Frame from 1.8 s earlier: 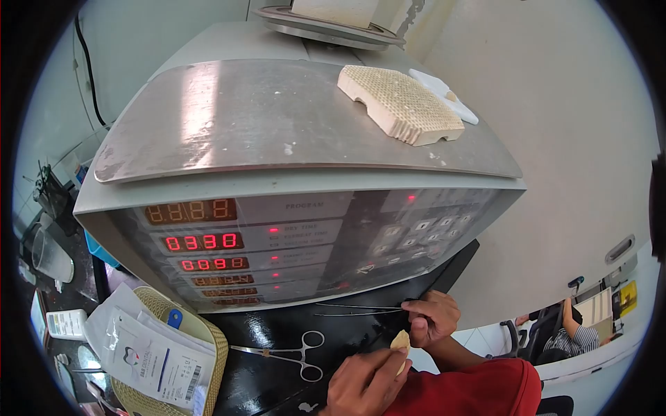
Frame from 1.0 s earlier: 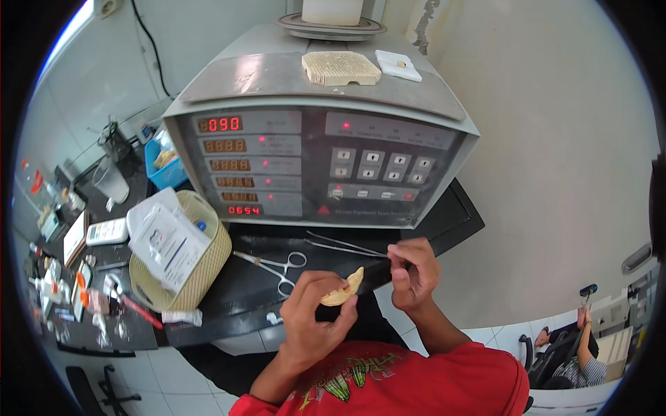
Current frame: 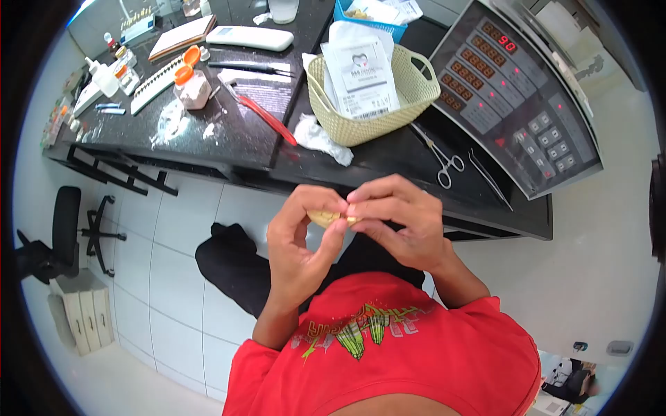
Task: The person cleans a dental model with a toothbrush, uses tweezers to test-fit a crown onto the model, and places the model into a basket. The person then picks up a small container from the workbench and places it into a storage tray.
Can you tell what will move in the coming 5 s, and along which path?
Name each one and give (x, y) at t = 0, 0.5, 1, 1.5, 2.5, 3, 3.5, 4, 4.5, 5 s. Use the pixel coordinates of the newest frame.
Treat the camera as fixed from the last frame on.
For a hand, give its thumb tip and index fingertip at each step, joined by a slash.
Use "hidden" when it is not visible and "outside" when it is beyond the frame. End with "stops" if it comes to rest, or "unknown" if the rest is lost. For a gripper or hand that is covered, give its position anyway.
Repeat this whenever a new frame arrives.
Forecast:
yellow dental model: (333, 218) (315, 183) (378, 107) (380, 108) (389, 109) stops
white packet with tooth logo: (360, 75) (360, 75) (360, 75) (360, 75) (360, 75) (380, 76) (362, 56) stops
pink powder bottle with orange flip cap: (191, 88) (191, 88) (191, 88) (191, 88) (191, 88) (191, 88) (191, 88) (191, 88) (191, 88) (177, 79)
left hand: (345, 222)/(338, 206) (271, 215)/(269, 184) (244, 264)/(249, 252) (237, 272)/(244, 264) (286, 224)/(290, 214) (284, 220)/(290, 211) (298, 242)/(303, 232) (313, 270)/(311, 258) (161, 92)/(145, 73) (179, 81)/(159, 63)
right hand: (354, 226)/(353, 210) (353, 195)/(345, 180) (401, 101)/(392, 93) (397, 106)/(388, 97) (369, 44)/(361, 17) (409, 62)/(401, 36) (369, 138)/(350, 91) (291, 296)/(280, 279) (289, 263)/(290, 263) (280, 257)/(280, 255)

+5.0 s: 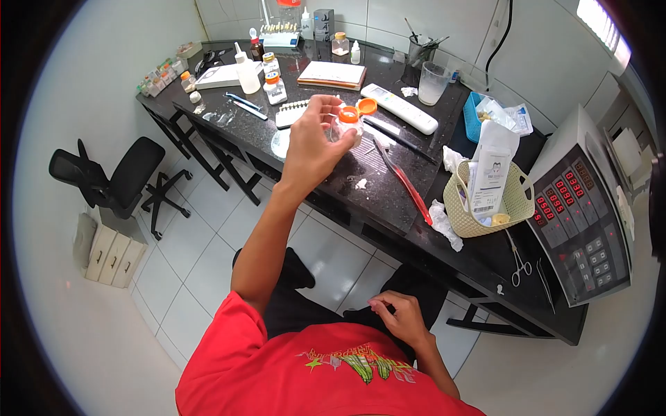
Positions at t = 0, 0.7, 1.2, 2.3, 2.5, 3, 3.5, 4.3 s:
pink powder bottle with orange flip cap: (347, 125) (331, 145) (336, 117) (352, 131) stops
small crumpled white tissue: (326, 154) (326, 154) (326, 154) (327, 152) (332, 151) (319, 136) stops
left hand: (357, 132)/(339, 103) (306, 125)/(336, 110) (340, 113)/(323, 90) (331, 153)/(325, 141) (333, 158)/(329, 147) (304, 118)/(301, 106) (249, 248)/(245, 246) (259, 250)/(249, 247)
right hand: (374, 304)/(373, 302) (372, 305)/(371, 303) (375, 304)/(374, 303) (374, 302)/(373, 302) (373, 303)/(373, 302) (375, 303)/(376, 302) (409, 299)/(423, 284) (431, 254)/(438, 248)

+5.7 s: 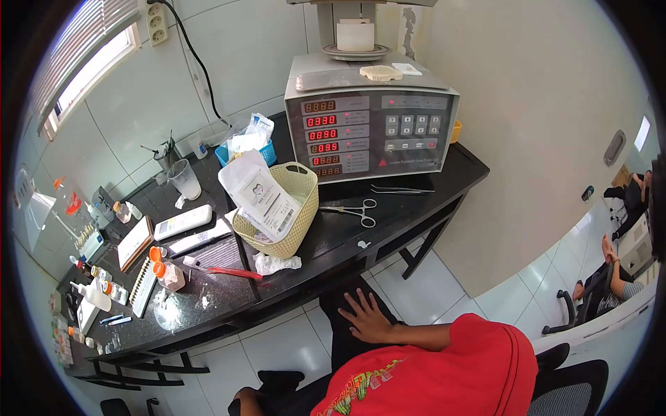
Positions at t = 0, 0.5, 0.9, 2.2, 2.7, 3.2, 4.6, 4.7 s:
left hand: (262, 390)/(253, 392) (290, 382)/(281, 381) (318, 367)/(310, 358) outside unknown
right hand: (351, 329)/(341, 309) (330, 350)/(322, 339) (321, 363)/(310, 353) (320, 310)/(319, 296) unknown

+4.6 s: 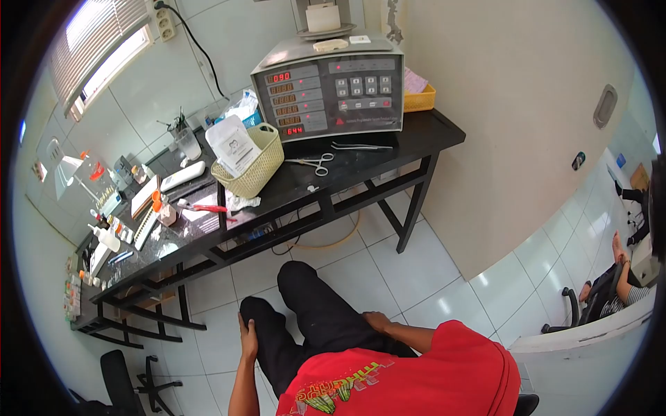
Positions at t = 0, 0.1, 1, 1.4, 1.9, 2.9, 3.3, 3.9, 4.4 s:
left hand: (250, 320)/(238, 312) (253, 319)/(242, 313) (232, 300)/(241, 291) (249, 295)/(246, 284) (210, 328)/(198, 317) (176, 355)/(174, 356) (87, 371)/(81, 365) (94, 284)/(89, 282) (97, 293)/(91, 287)
right hand: (363, 324)/(360, 319) (365, 323)/(359, 317) (360, 328)/(355, 314) (349, 330)/(348, 315) (352, 327)/(352, 314) (223, 316)/(224, 295) (226, 334)/(213, 309) (110, 274)/(105, 271) (118, 272)/(113, 272)

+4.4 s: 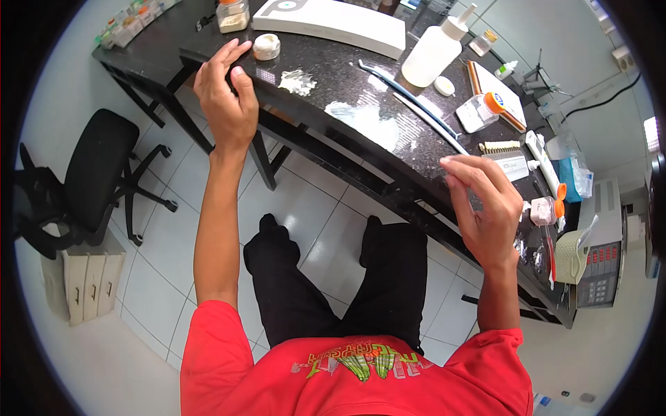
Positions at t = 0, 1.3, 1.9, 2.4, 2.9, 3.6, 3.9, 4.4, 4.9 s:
small white jar: (266, 47) (266, 47) (238, 65) (242, 280) (292, 332) (316, 321) (319, 338) (309, 357) (311, 385)
white jar lid with yellow sticker: (444, 86) hidden (501, 53) (285, 285) (300, 328) (328, 319) (329, 324) (313, 361) (324, 367)
left hand: (240, 67)/(238, 42) (258, 63)/(245, 45) (249, 71)/(230, 55) (254, 313)/(234, 243) (268, 335)/(305, 300) (297, 341)/(324, 288) (302, 362)/(327, 302) (279, 374)/(327, 314) (283, 381)/(331, 346)
right hand: (452, 176)/(448, 164) (451, 92)/(457, 94) (505, 63)/(512, 48) (304, 325)/(251, 291) (319, 360)/(282, 353) (320, 354)/(326, 307) (324, 352)/(325, 310) (304, 400)/(290, 358) (301, 415)/(286, 368)

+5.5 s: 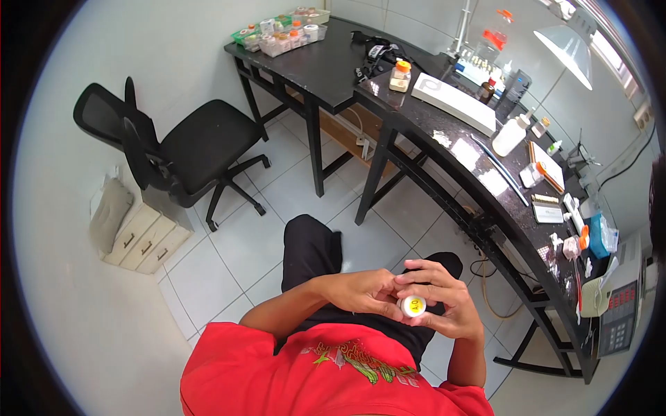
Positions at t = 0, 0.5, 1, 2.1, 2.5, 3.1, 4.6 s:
small white jar: (411, 307) (349, 251) (311, 246) (231, 56) (241, 33) (258, 35) (266, 36)
white jar lid with yellow sticker: (414, 306) (350, 247) (311, 242) (231, 55) (241, 31) (259, 33) (266, 34)
left hand: (400, 320)/(415, 309) (341, 254)/(348, 248) (301, 248)/(317, 243) (237, 52)/(235, 53) (244, 34)/(237, 32) (257, 37)/(257, 32) (261, 34)/(257, 33)
right hand: (404, 324)/(400, 292) (339, 252)/(335, 230) (303, 253)/(302, 223) (346, 222)/(354, 208) (357, 216)/(364, 204) (359, 199)/(365, 188) (364, 199)/(370, 190)

